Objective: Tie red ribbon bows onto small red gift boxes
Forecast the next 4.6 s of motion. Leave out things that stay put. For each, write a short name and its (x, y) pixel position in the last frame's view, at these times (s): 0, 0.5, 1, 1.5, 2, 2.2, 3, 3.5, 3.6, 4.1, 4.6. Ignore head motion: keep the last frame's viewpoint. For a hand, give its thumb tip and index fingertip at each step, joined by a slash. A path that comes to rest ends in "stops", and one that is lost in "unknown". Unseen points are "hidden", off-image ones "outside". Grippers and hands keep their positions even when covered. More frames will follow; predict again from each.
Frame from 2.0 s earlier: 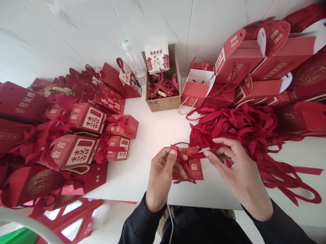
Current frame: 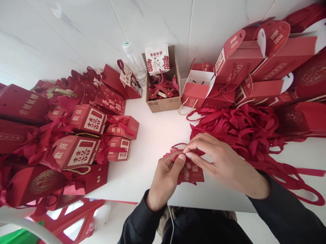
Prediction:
red satin ribbon: (183, 156) (185, 153) (183, 160) (187, 157) (185, 158) (185, 160) (185, 163) (186, 156) (186, 159) (185, 160) (187, 169)
left hand: (188, 152)/(191, 167) (192, 159)/(186, 158) (187, 163)/(183, 152) (181, 162)/(189, 160) (176, 165)/(179, 169) (172, 170)/(175, 175) (172, 181)/(178, 175) (178, 155)/(180, 157) (172, 154)/(174, 155) (186, 181)/(191, 185) (179, 179)/(183, 180)
right hand: (188, 151)/(186, 155) (196, 161)/(189, 157) (189, 158)/(183, 158) (189, 152)/(186, 159) (193, 152)/(193, 157) (198, 151)/(198, 154) (198, 150)/(198, 152) (198, 150)/(197, 149) (201, 150)/(199, 146) (198, 161)/(191, 156) (198, 176)/(187, 175)

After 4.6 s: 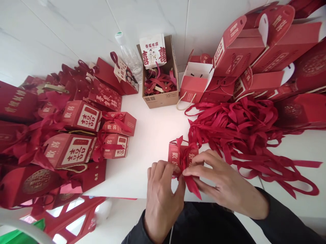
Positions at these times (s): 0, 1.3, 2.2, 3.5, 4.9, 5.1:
small red gift box with gold characters: (183, 160) (183, 164) (182, 164) (180, 167) stops
left hand: (177, 175)/(181, 176) (171, 176)/(177, 181) (172, 170)/(176, 171) (169, 170)/(173, 174) (174, 170)/(170, 162) (174, 178)/(172, 177)
right hand: (196, 172)/(185, 170) (194, 147)/(193, 150) (187, 149)/(187, 153) (191, 154)/(192, 160) (189, 160)/(190, 162) (190, 157)/(190, 160)

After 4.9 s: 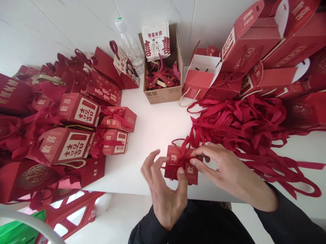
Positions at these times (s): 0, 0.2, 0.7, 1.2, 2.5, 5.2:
small red gift box with gold characters: (182, 165) (182, 165) (182, 168) (180, 168) (181, 166) (103, 183)
red satin ribbon: (182, 159) (182, 161) (182, 166) (180, 166) (179, 166) (87, 184)
left hand: (176, 168)/(171, 161) (175, 177)/(173, 175) (167, 179)/(171, 180) (159, 170)/(162, 174) (171, 175)/(174, 178) (107, 191)/(65, 199)
right hand: (191, 158)/(192, 161) (193, 156)/(192, 158) (196, 153)/(196, 159) (191, 144)/(190, 148) (189, 158)/(189, 163) unknown

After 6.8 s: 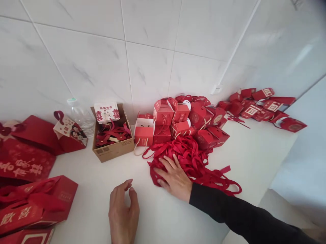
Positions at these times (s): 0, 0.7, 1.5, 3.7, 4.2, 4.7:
red gift box with rounded flaps and rope handles: hidden hidden hidden (153, 235) (153, 238) (150, 242)
long red satin ribbon: hidden hidden hidden outside (179, 235) (181, 223)
pile of loose red ribbons: (186, 161) (193, 164) stops
right hand: (160, 180)/(154, 170) (200, 113)/(203, 108) (198, 108)/(200, 104) outside (191, 229)/(190, 233) (186, 211)/(192, 221)

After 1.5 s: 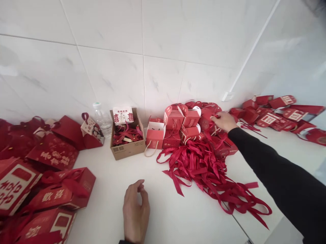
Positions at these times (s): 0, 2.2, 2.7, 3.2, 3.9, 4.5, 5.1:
red gift box with rounded flaps and rope handles: hidden (164, 228) (164, 231) (161, 235) (161, 235) (162, 235) (157, 240)
long red satin ribbon: hidden outside (190, 233) (191, 223) (187, 220) (186, 216) (169, 226)
right hand: (208, 114)/(210, 110) (203, 243)/outside (200, 227)/(199, 233) (196, 210)/(201, 222) (186, 200)/(201, 219) (183, 197)/(197, 215) (165, 231)/(158, 229)

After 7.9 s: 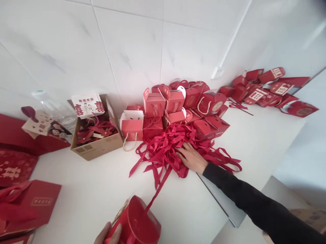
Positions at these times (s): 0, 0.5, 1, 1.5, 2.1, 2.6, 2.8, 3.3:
long red satin ribbon: hidden (159, 217) (146, 238) outside outside outside outside outside
pile of loose red ribbons: (176, 148) (180, 151) (174, 162) stops
right hand: (174, 154)/(172, 148) (191, 157)/(184, 149) (161, 207)/(176, 235) (163, 196)/(159, 201) (161, 207)/(160, 199) (158, 201)/(160, 208) (153, 207)/(157, 211) (159, 205)/(157, 206)

